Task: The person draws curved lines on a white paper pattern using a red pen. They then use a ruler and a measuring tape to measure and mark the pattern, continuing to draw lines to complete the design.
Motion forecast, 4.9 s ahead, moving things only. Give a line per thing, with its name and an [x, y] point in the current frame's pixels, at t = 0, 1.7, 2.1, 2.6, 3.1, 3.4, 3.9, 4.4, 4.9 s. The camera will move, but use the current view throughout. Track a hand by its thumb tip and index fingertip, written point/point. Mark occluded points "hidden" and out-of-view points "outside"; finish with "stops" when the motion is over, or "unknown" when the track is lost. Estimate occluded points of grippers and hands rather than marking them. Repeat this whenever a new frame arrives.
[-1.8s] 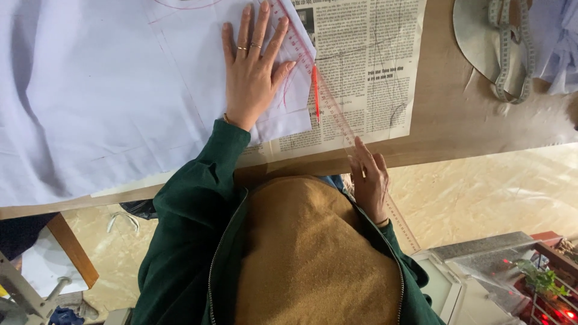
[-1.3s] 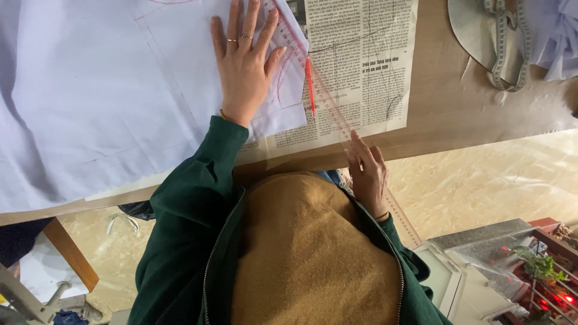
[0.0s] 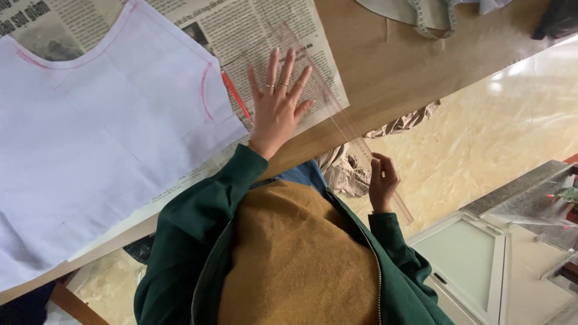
clear ruler with red markings: [345, 125] [346, 114] [346, 114] [346, 114] [348, 107] [347, 106] [348, 105] [349, 106] [350, 109]
left hand: [315, 98]/[307, 61] [269, 95]/[278, 55] [315, 91]/[308, 58] stops
right hand: [374, 159]/[371, 156] [247, 132]/[251, 115] [240, 97]/[233, 106] [293, 118]/[291, 106] [343, 109]/[350, 99] [344, 109]/[351, 99] [344, 108]/[349, 99] [344, 109]/[349, 99] [359, 128]/[371, 126]

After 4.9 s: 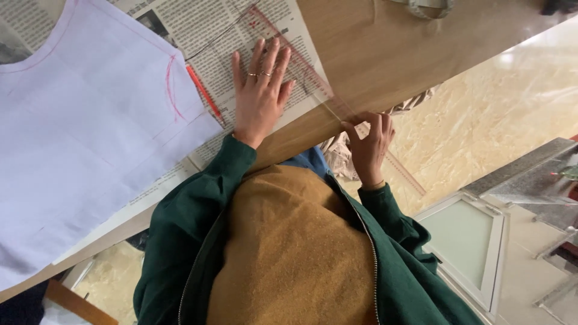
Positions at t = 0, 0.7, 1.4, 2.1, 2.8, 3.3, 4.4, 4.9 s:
red pen: [205, 93] [205, 93] [210, 97] [335, 64] [334, 96] [333, 95] [335, 78] [334, 72]
clear ruler with red markings: [333, 102] [370, 43] [359, 28] [332, 23] stops
left hand: [296, 79]/[286, 46] [292, 73]/[274, 41] [245, 104]/[229, 101] [291, 102]/[281, 107] [301, 102]/[279, 104] stops
right hand: [344, 122]/[356, 121] [362, 25]/[357, 20] outside [326, 51]/[320, 66] [320, 94]/[331, 88] [319, 92]/[330, 88] [317, 75]/[328, 73] [317, 67]/[327, 67]

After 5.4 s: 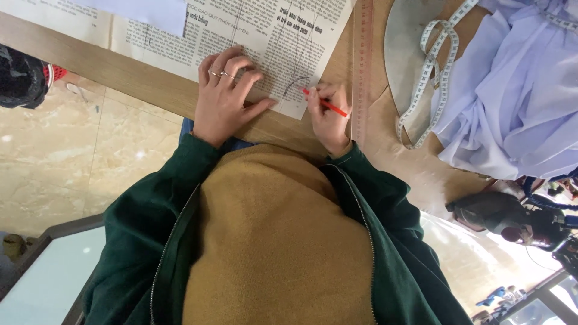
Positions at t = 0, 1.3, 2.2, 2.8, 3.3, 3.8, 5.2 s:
red pen: [325, 103] [320, 107] [326, 105] [334, 103] [324, 106] [315, 115] [316, 116]
right hand: [314, 90]/[321, 98] [307, 94]/[312, 99] [317, 91]/[320, 101] [329, 87]/[328, 98] [314, 92]/[319, 100] [303, 102]/[311, 112] [302, 104]/[310, 113]

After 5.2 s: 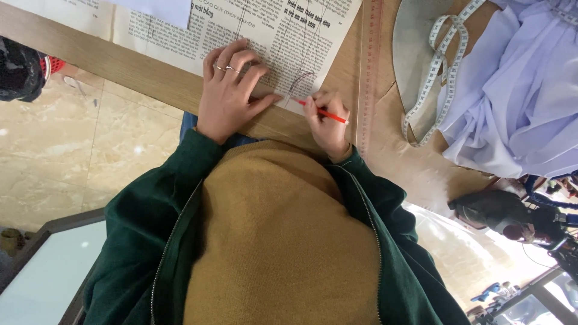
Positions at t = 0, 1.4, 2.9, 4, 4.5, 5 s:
red pen: [322, 112] [334, 98] [327, 107] [317, 117] [329, 113] [251, 39]
left hand: [284, 93]/[265, 70] [284, 94]/[263, 73] [285, 94]/[264, 71] [284, 92]/[264, 70] [285, 94]/[265, 71] [243, 66]/[241, 58]
right hand: [308, 100]/[316, 108] [325, 82]/[330, 92] [317, 93]/[321, 102] [306, 104]/[315, 114] [314, 102]/[315, 104] [263, 40]/[250, 9]

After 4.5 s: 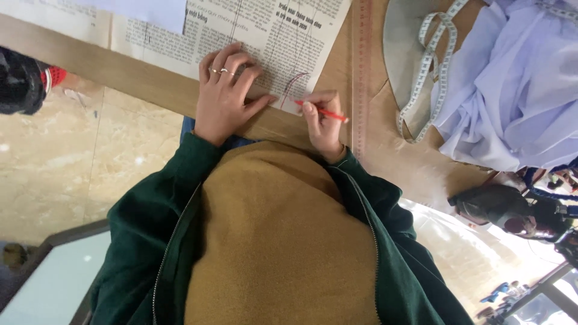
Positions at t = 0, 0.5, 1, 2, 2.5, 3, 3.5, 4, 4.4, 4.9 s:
red pen: [322, 111] [241, 42] [255, 33] stops
white measuring tape: [433, 47] [433, 47] [433, 47] hidden hidden hidden [322, 112] [309, 129] [300, 101] [290, 107]
left hand: [278, 94]/[258, 73] [236, 68]/[234, 61] [256, 84]/[253, 75] [269, 102]/[273, 94] [267, 108]/[272, 101] [271, 97]/[274, 93] [315, 98]/[320, 93] [320, 37]/[335, 10] [307, 64]/[319, 39] [307, 86]/[309, 66]
right hand: [307, 101]/[309, 103] [255, 44]/[241, 14] [316, 136]/[320, 128] unknown

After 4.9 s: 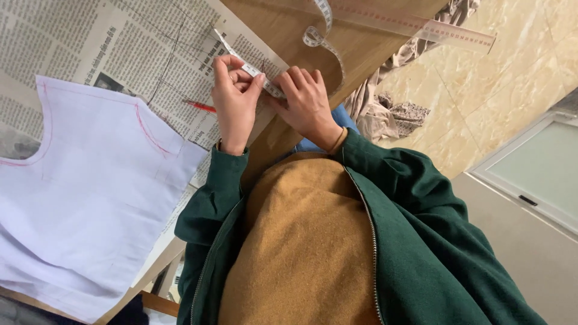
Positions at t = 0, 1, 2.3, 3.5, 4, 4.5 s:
white measuring tape: [280, 93] [277, 80] [278, 74] [285, 79] stops
left hand: [262, 74]/[242, 70] [258, 67]/[248, 56] stops
right hand: [267, 94]/[281, 86] [270, 83]/[280, 90] [270, 78]/[278, 83] [285, 81]/[290, 88] stops

